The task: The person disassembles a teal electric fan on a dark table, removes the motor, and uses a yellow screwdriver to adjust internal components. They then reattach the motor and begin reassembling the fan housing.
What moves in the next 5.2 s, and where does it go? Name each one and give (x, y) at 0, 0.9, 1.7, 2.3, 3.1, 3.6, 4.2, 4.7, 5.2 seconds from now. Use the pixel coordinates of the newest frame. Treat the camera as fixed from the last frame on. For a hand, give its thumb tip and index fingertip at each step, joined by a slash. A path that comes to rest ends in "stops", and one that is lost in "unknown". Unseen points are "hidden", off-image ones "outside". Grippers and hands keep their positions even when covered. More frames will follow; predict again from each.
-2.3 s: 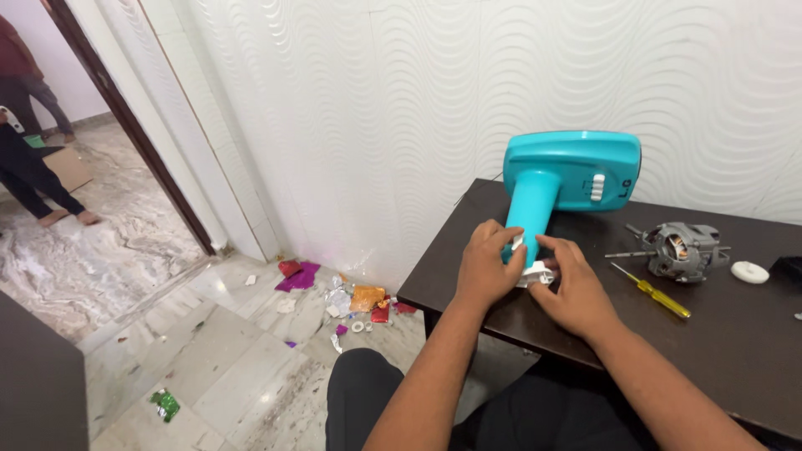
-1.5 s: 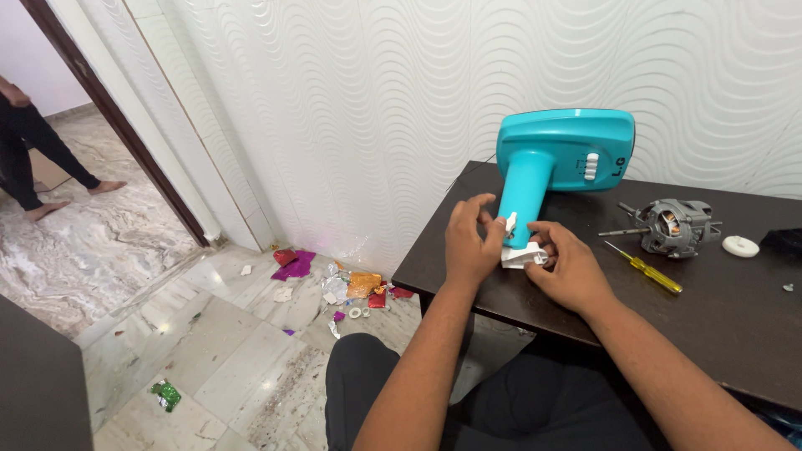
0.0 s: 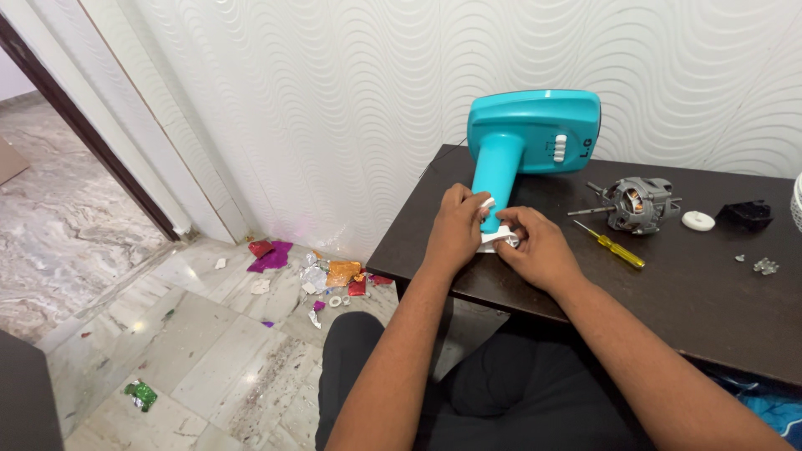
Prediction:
left hand: (484, 210)/(488, 197) (479, 210)/(480, 205) (485, 208)/(477, 208) (485, 202)/(466, 226) (479, 218)/(481, 199) (480, 205)/(478, 204) (468, 212)/(471, 189) (473, 219)/(489, 192) (487, 218)/(484, 198)
right hand: (498, 244)/(501, 217) (496, 248)/(498, 220) (486, 257)/(493, 219) stops

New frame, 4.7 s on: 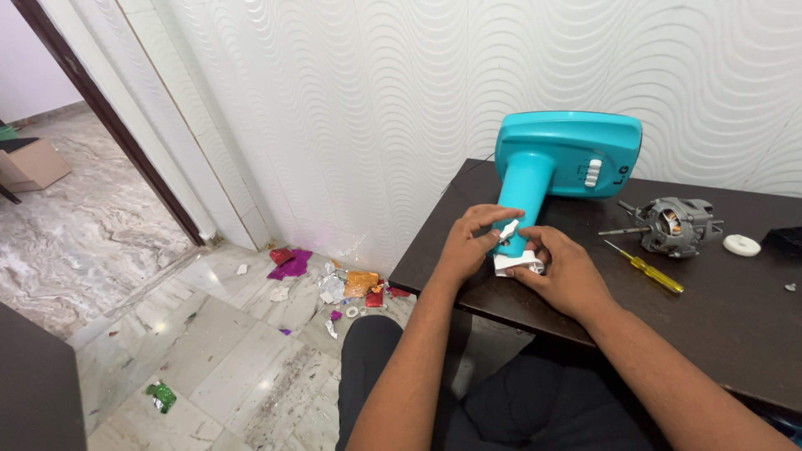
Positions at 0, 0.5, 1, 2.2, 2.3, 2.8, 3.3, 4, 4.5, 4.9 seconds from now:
teal fan base with neck: (545, 168) (542, 165) (541, 166) (544, 171) (554, 164) (577, 163) (554, 165) (554, 171) (556, 170) (549, 167)
left hand: (498, 234)/(516, 208) (513, 234)/(510, 213) (515, 226)/(510, 222) (500, 231)/(496, 222) (501, 229)/(502, 224) (513, 229)/(510, 227) (514, 229)/(507, 228) (522, 225)/(497, 251) (507, 233)/(523, 213) (502, 241)/(522, 226)
right hand: (512, 274)/(521, 235) (510, 271)/(521, 235) (509, 270)/(519, 232) (505, 267)/(511, 232) (513, 264)/(521, 230) (521, 263)/(533, 231) (514, 267)/(517, 238) (522, 270)/(526, 242) (525, 268)/(532, 223) (578, 231)/(618, 178)

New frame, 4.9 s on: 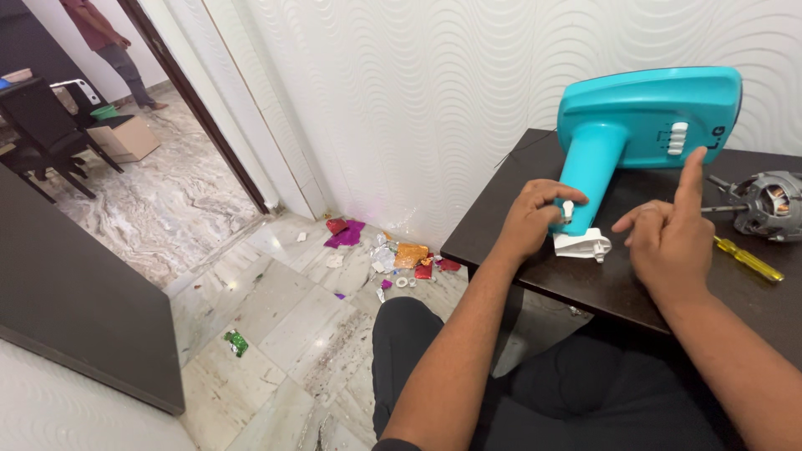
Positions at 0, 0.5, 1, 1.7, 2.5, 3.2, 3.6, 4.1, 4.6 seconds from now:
teal fan base with neck: (620, 135) (633, 131) (627, 132) (636, 134) (639, 138) (636, 134) (631, 131) (633, 135) (638, 129)
white wing bolt: (568, 210) (576, 201) (570, 202) (596, 205) (606, 213) (602, 215) (607, 215) (614, 211) (608, 206)
left hand: (557, 216)/(582, 201) (567, 214)/(576, 193) (560, 206)/(557, 175) (589, 218)/(596, 184) (597, 250)/(602, 197) (596, 244)/(599, 198) (577, 206)/(561, 147) (601, 220)/(597, 177) (608, 240)/(594, 176)
right hand: (648, 208)/(706, 148) (617, 214)/(665, 154) (678, 189)/(660, 167) (603, 213)/(597, 196) (591, 213)/(611, 214) (613, 216)/(599, 205) (585, 224)/(604, 210) (591, 217)/(615, 196) (598, 217)/(626, 185)

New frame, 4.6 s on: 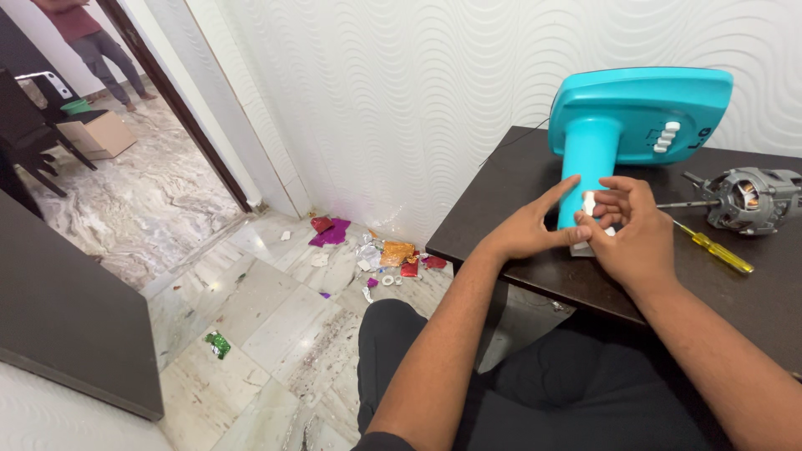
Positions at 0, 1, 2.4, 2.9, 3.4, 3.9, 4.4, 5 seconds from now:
teal fan base with neck: (615, 129) (619, 137) (641, 141) (665, 151) (645, 150) (625, 149) (599, 144) (647, 126)
white wing bolt: (589, 204) (588, 216) (608, 214) stops
left hand: (589, 237)/(575, 175) (587, 252)/(600, 197) (590, 263)/(590, 196) (575, 266)/(584, 212) (571, 266)/(583, 220) (557, 257)/(558, 201) (526, 238)/(527, 214) (594, 256)/(587, 189)
right hand: (579, 215)/(605, 183) (569, 218)/(583, 211) outside outside outside outside outside outside

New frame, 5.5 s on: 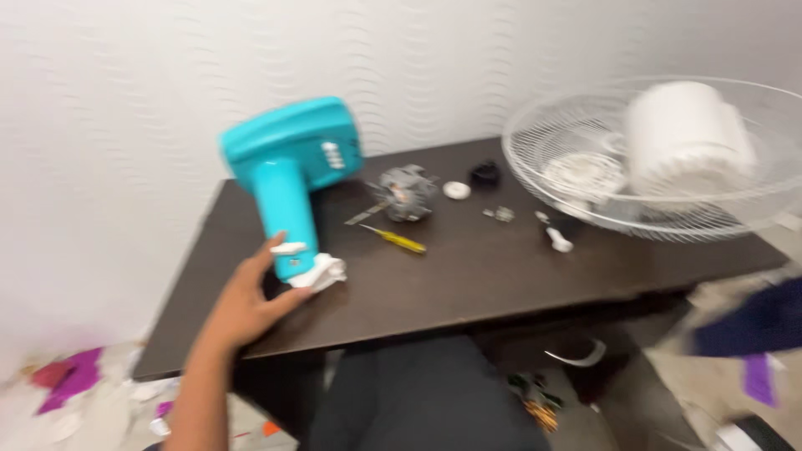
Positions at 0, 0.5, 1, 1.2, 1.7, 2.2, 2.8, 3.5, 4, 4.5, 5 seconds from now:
teal fan base with neck: (286, 167) (261, 168) (253, 168) (249, 167) (252, 173) (249, 166) (248, 169) (252, 171) (253, 167) (258, 168) (262, 162)
white wing bolt: (289, 249) (289, 249) (282, 246) (279, 243) (279, 243) (281, 237) (274, 248) (262, 243) (248, 240) (262, 238) (277, 240)
left hand: (306, 293)/(283, 235) (298, 293)/(280, 246) (299, 282)/(281, 238) (299, 280)/(276, 234) (286, 250)/(269, 215) (265, 265)/(247, 225) (270, 260)/(244, 221) (268, 246)/(259, 235) (251, 235)/(254, 238) (263, 239)/(260, 232) (277, 243)/(274, 233)
right hand: (739, 118)/(750, 92) (395, 242)/(354, 213) (263, 269)/(271, 240) (267, 255)/(267, 235) (291, 241)/(283, 213) (285, 251)/(287, 233) (295, 225)/(298, 217) (286, 284)/(276, 234) (280, 283)/(297, 249) (281, 281)/(295, 249) (287, 257)/(298, 248)

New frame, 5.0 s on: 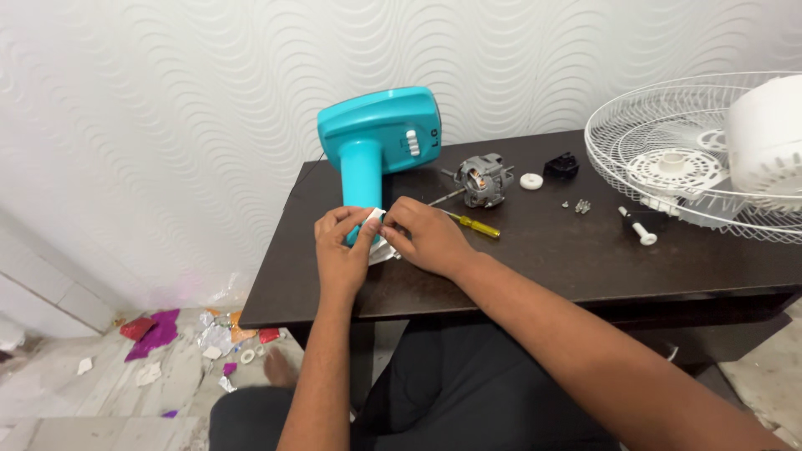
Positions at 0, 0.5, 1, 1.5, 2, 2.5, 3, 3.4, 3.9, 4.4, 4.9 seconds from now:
teal fan base with neck: (371, 145) (378, 143) (371, 148) (364, 152) (365, 152) (368, 153) (367, 155) (367, 152) (356, 142) (338, 150) (339, 149)
white wing bolt: (375, 218) (510, 232) (608, 241) stops
yellow screwdriver: (472, 224) (472, 224) (472, 224) (472, 224) (457, 232) stops
left hand: (374, 221)/(372, 211) (365, 222)/(343, 213) (373, 227)/(339, 213) (371, 230)/(324, 212) (368, 230)/(335, 201) (415, 253)/(360, 205) (416, 256)/(382, 211) (401, 240)/(370, 205) (377, 222)/(343, 201) (310, 224)/(318, 219) (295, 233)/(309, 223)
right hand: (383, 234)/(393, 227) (527, 245)/(530, 238) (603, 252)/(618, 257) (484, 235)/(494, 228) (467, 238)/(477, 226) (471, 243)/(467, 226) (462, 247)/(464, 228) stops

